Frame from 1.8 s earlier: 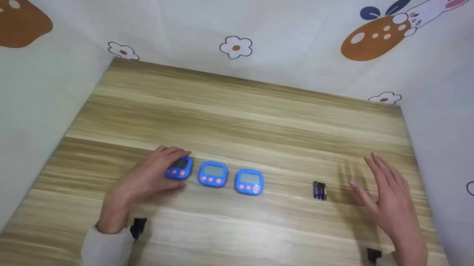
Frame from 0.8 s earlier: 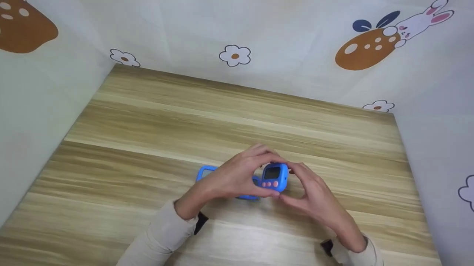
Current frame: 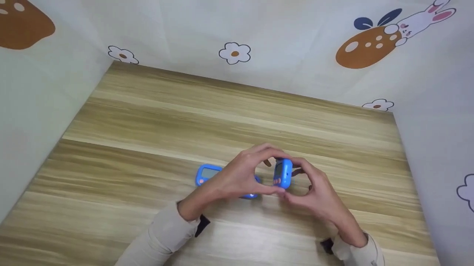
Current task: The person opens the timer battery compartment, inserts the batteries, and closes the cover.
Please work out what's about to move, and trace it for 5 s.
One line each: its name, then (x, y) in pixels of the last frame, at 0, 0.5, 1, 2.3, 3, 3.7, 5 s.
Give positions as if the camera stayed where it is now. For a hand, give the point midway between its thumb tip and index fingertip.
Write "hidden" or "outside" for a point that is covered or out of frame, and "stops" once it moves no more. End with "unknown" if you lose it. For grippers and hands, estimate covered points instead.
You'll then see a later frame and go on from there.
blue battery cover: hidden (285, 181) (286, 180) (288, 179) (292, 182) (292, 181) (303, 190)
right hand: (279, 179) (290, 175) (291, 174) (281, 181) (282, 183) (289, 183) (307, 193)

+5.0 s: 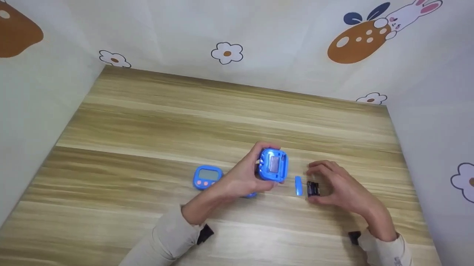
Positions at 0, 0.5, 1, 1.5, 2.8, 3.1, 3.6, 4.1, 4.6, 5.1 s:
black AAA battery: (309, 188) (310, 189) (299, 177) (287, 170) (288, 173) (281, 168) (278, 162) (281, 165) stops
right hand: (305, 189) (307, 193) (298, 182) (285, 173) (284, 170) (292, 167) (295, 187) (294, 187) stops

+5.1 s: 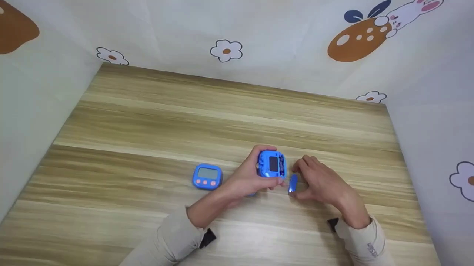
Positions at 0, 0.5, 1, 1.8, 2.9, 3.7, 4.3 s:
blue battery cover: (293, 183) (293, 182) (291, 170) (285, 166) (280, 164) stops
right hand: (290, 185) (289, 186) (290, 174) (285, 168) (279, 167) (283, 165) (285, 169)

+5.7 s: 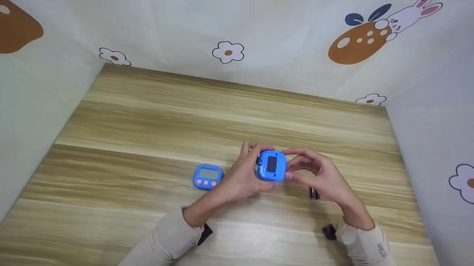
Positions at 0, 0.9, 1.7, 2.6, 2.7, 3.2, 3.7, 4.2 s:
blue digital timer: (272, 166) (277, 164) (277, 159) (215, 165) (198, 164) (173, 170) stops
blue digital timer: (207, 177) (207, 177) (207, 177) (207, 177) (207, 177) (207, 177) (207, 178) (231, 166)
left hand: (273, 169) (275, 166) (272, 161) (214, 169) (197, 168) (173, 174) (202, 181) (227, 169)
right hand: (284, 167) (283, 169) (283, 165) (223, 171) (216, 173) (213, 182) (215, 181) (240, 169)

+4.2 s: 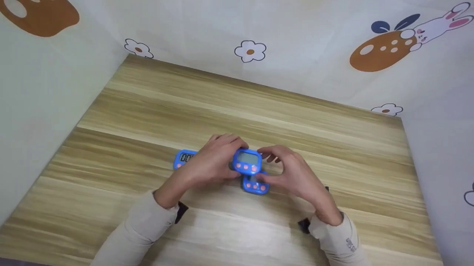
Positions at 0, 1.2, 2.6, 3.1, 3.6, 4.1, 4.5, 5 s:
blue digital timer: (247, 162) (291, 157) (298, 149) (296, 151) (293, 155) stops
left hand: (241, 165) (287, 160) (294, 151) (299, 156) (296, 148) stops
right hand: (254, 166) (300, 161) (309, 157) (299, 158) (296, 160) stops

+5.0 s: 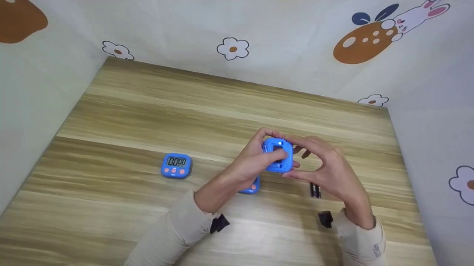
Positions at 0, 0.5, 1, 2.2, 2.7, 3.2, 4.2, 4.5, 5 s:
blue battery cover: (289, 157) (292, 157) (293, 154) (297, 182) stops
black AAA battery: (313, 190) (313, 190) (313, 190) (313, 190) (313, 188) (306, 163) (299, 154) (297, 152) (293, 151)
left hand: (282, 147) (282, 149) (282, 149) (287, 157) (287, 156) (289, 158) (293, 155) (292, 155) (290, 153)
right hand: (281, 159) (281, 160) (291, 157) (297, 184) (310, 191) (303, 170) (298, 160) (298, 158) (292, 155)

